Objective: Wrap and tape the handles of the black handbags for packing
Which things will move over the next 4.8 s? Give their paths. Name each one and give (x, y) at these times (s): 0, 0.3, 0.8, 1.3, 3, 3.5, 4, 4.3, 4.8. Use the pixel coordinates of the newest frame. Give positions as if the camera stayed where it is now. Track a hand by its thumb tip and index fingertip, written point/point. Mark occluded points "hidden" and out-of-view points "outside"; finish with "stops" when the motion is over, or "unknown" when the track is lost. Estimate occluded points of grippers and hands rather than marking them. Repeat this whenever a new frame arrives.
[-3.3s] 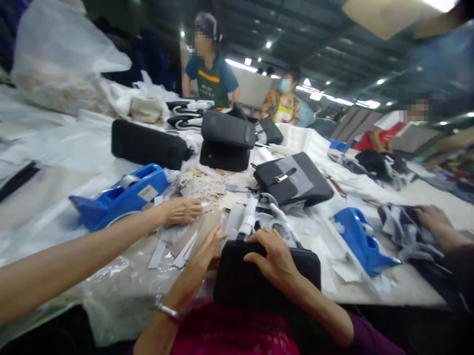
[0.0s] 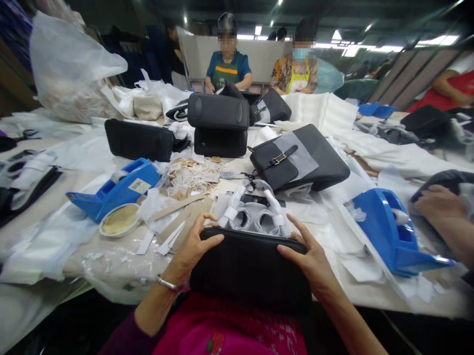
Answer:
black handbag with white-wrapped handles: (252, 258) (254, 259) (253, 261) (255, 267) (249, 242) (250, 232) (252, 222) (253, 264) (258, 270)
long white wrapping strip: hidden hidden hidden hidden hidden (349, 138) (365, 142) (359, 161) (353, 250)
left hand: (224, 235)/(216, 225) (226, 234)/(220, 217) (220, 237)/(225, 219) (253, 254)/(258, 246) (240, 253)/(254, 238) unknown
right hand: (282, 245)/(290, 218) (280, 243)/(285, 218) (281, 248)/(287, 218) (281, 242)/(280, 218) (252, 215)/(247, 217) (350, 132)/(356, 131) (374, 140)/(375, 145) (420, 189)/(403, 184) (417, 273)/(396, 261)

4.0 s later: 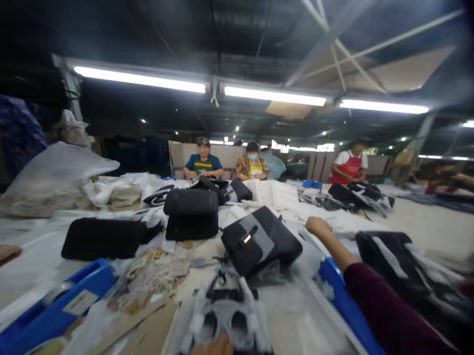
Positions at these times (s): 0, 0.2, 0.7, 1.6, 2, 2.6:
black handbag with white-wrapped handles: (222, 330) outside outside outside outside outside
long white wrapping strip: (300, 221) (298, 239) (332, 347) hidden hidden hidden
left hand: (240, 320)/(246, 315) outside outside unknown
right hand: (304, 220)/(307, 223) (340, 261)/(332, 256) outside/(370, 351) unknown

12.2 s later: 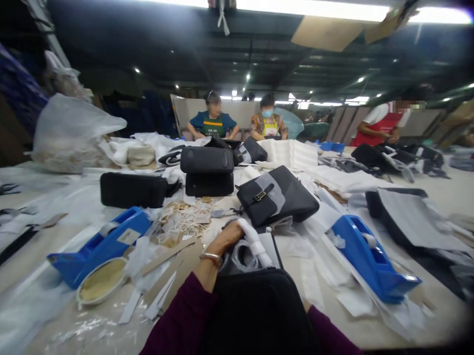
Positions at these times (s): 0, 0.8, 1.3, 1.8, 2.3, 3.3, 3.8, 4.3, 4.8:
black handbag with white-wrapped handles: (256, 306) (253, 322) (252, 339) (252, 339) (252, 339) (262, 328) (266, 320) (265, 324) (251, 324)
translucent wrapping strip: hidden hidden (210, 219) (233, 226) (235, 229) (235, 327) (236, 335) (239, 338) (243, 332)
left hand: (244, 226)/(246, 234) (236, 231)/(239, 233) (213, 218)/(213, 215) (226, 215)/(230, 218) (230, 237)/(234, 222) (240, 255)/(245, 247) (244, 257)/(246, 251) (248, 250)/(246, 244) (233, 341)/(254, 329)

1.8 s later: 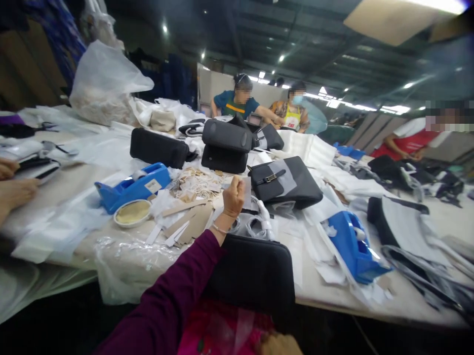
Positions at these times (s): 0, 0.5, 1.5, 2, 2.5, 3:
black handbag with white-wrapped handles: (252, 268) (252, 268) (257, 263) (260, 261) (259, 262) (248, 261)
translucent wrapping strip: (245, 193) (247, 195) (235, 262) (234, 267) (236, 270) (240, 266)
left hand: (242, 183)/(244, 187) (243, 200)/(248, 188) (245, 219)/(250, 214) (247, 222)/(249, 218) (252, 217)/(251, 213) (232, 269)/(249, 265)
right hand: (246, 329)/(242, 320) (249, 197)/(246, 200) (237, 274)/(227, 273) (235, 275)/(231, 278) (237, 285)/(228, 286) (240, 297)/(234, 301)

